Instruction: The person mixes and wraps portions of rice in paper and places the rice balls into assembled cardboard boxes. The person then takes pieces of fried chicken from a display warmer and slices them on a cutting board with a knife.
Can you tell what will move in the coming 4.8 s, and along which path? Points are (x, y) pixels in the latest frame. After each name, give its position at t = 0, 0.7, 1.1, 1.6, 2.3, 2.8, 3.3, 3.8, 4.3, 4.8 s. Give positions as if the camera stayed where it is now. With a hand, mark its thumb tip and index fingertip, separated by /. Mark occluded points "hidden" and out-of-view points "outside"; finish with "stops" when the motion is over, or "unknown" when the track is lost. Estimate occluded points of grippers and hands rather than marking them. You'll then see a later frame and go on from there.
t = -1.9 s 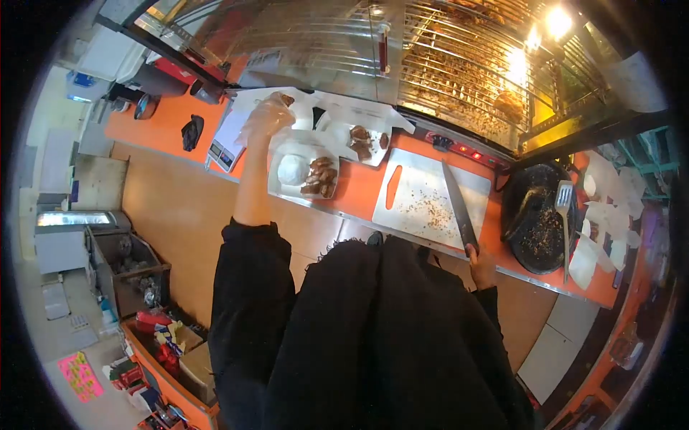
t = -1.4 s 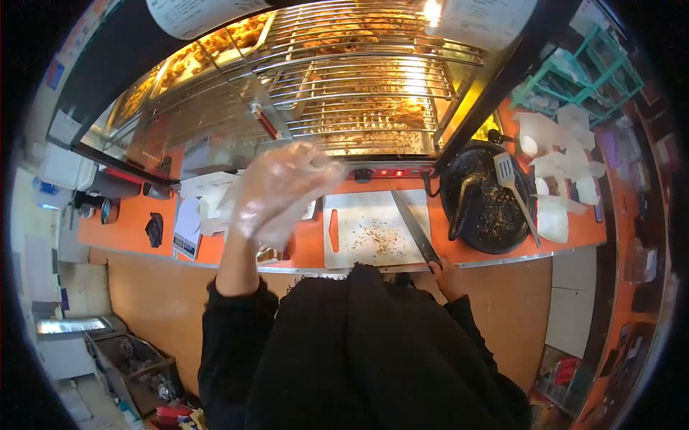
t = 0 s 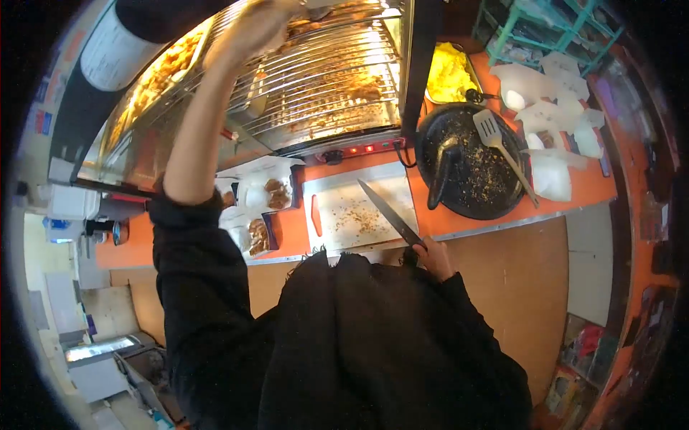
long kitchen knife: (392, 216) (396, 207) (395, 208) (416, 212) (387, 194) (377, 199) (348, 219) (347, 213) (350, 211) (349, 205)
long fried chicken piece: hidden hidden hidden (339, 198) (314, 204) stops
left hand: outside (335, 22)/(290, 21) (338, 35)/(311, 2) (379, 205)/(368, 186) (349, 209)/(333, 199) (313, 214)/(319, 211) (336, 192)/(331, 196) (340, 186)/(337, 189) (345, 186)/(342, 187) (355, 183)/(342, 189)
right hand: (415, 247)/(422, 242) (418, 238)/(426, 237) (417, 240)/(424, 236) (431, 244)/(434, 244) (413, 226)/(419, 225) (403, 225)/(408, 226) (367, 231)/(375, 228) (369, 226)/(376, 224) (369, 223)/(378, 220) (371, 220)/(380, 219)

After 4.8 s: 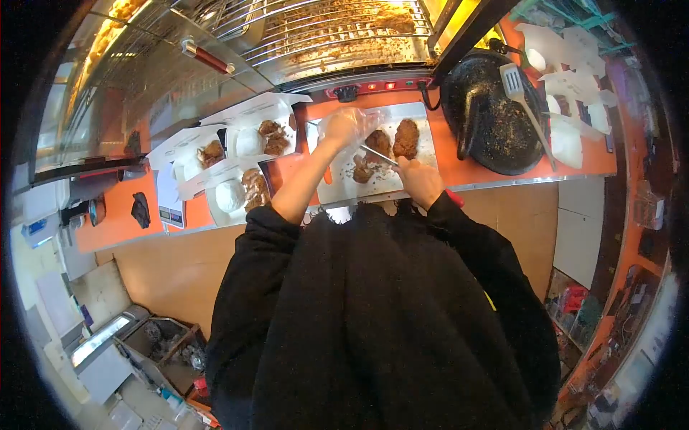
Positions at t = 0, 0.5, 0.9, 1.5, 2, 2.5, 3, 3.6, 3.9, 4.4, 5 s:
long kitchen knife: (368, 149) (376, 150) (364, 157) (373, 147) (388, 143) (371, 151) (381, 141) (387, 150) (397, 153) (411, 157) (388, 170)
long fried chicken piece: (371, 155) (371, 155) (371, 155) (371, 155) (371, 155) (371, 155) (371, 155) (371, 155) (364, 175) (362, 173) (343, 183)
left hand: (377, 125)/(358, 131) (376, 119)/(364, 125) (374, 130)/(370, 126) (373, 101)/(373, 100) (397, 109)/(393, 107) (388, 130)/(375, 129) (397, 111)/(383, 115) (348, 132)/(344, 118) (359, 188)/(366, 176) (366, 184)/(374, 170) (353, 180)/(359, 172)
right hand: (396, 168)/(405, 167) (399, 169)/(406, 169) (388, 172)/(395, 169) (396, 166)/(404, 165) (404, 164)/(415, 165) (393, 170)/(400, 169) (402, 165)/(411, 164) (416, 179)/(422, 178) (426, 190)/(433, 189) (431, 199)/(437, 198) (412, 209)/(418, 210)

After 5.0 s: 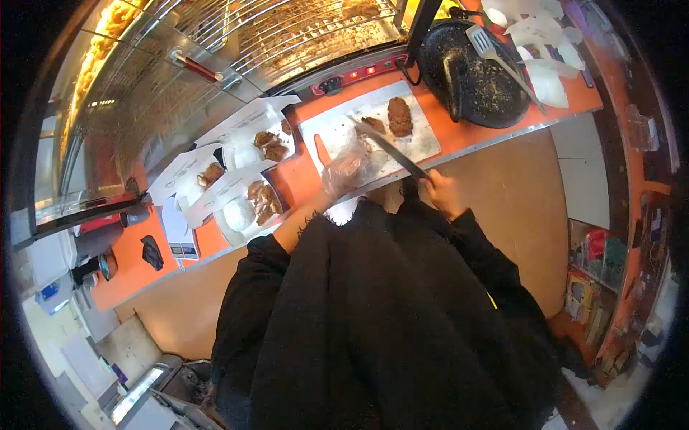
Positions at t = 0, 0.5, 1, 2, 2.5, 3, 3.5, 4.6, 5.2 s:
long kitchen knife: (390, 148) (380, 150) (444, 130) (593, 191) (600, 159) (504, 97) (438, 129) (367, 147) (357, 147)
long fried chicken piece: (350, 169) (348, 173) (344, 154) (573, 49) (565, 56) stops
oval fried chicken piece: (399, 117) (399, 117) (399, 117) (399, 117) (399, 117) (399, 117) (402, 121) (369, 138) (369, 138)
left hand: (358, 167)/(362, 157) (353, 177)/(358, 162) (362, 157)/(360, 140) (593, 47)/(594, 50) (605, 30)/(601, 32) (388, 103)/(379, 89) (411, 139)/(411, 124) (351, 113)/(348, 111) (345, 111)/(342, 114)
right hand: (422, 180)/(428, 180) (417, 179)/(422, 174) (465, 179)/(469, 180) (591, 205)/(585, 209) (597, 180)/(591, 186) (535, 142)/(533, 149) (463, 165)/(468, 168) (402, 162)/(411, 159) (393, 159)/(403, 156)

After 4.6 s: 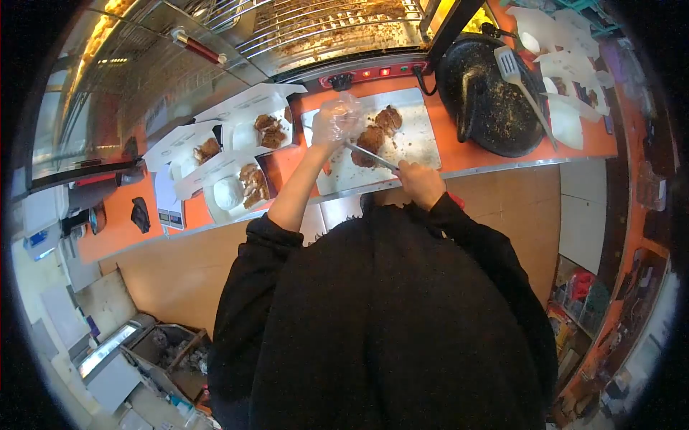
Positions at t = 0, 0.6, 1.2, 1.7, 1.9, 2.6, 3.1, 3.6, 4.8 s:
long kitchen knife: (364, 152) (355, 149) (368, 143) (374, 134) (373, 138) (371, 136) (375, 131) (390, 128) (431, 152)
left hand: (354, 114)/(352, 112) (350, 111)/(346, 113) (358, 114)/(355, 113) (365, 110)/(363, 106) (365, 115)/(361, 109) (366, 108)/(365, 104) (373, 104)/(367, 105) (357, 83)/(357, 79) (380, 142)/(403, 123)
right hand: (397, 173)/(407, 172) (388, 168)/(399, 168) (392, 159)/(401, 156) (396, 155)/(406, 152) (395, 155)/(405, 151) (397, 149)/(401, 145) (397, 145)/(405, 142) (420, 151)/(431, 151) (451, 192)/(456, 195)

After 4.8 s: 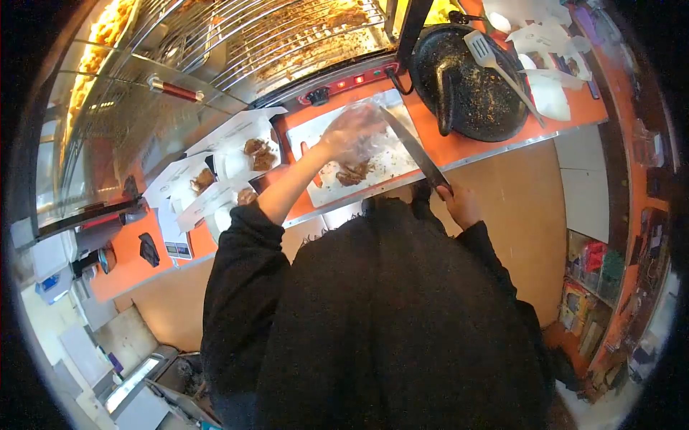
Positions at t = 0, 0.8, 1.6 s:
long kitchen knife: (416, 150) (427, 164) (468, 170)
oval fried chicken piece: (355, 157) (365, 135) (381, 130)
left hand: (364, 150)/(383, 127) (372, 146)/(388, 127) (394, 142)/(393, 119)
right hand: (441, 187)/(448, 189) (447, 204)/(454, 209) (485, 200)/(488, 202)

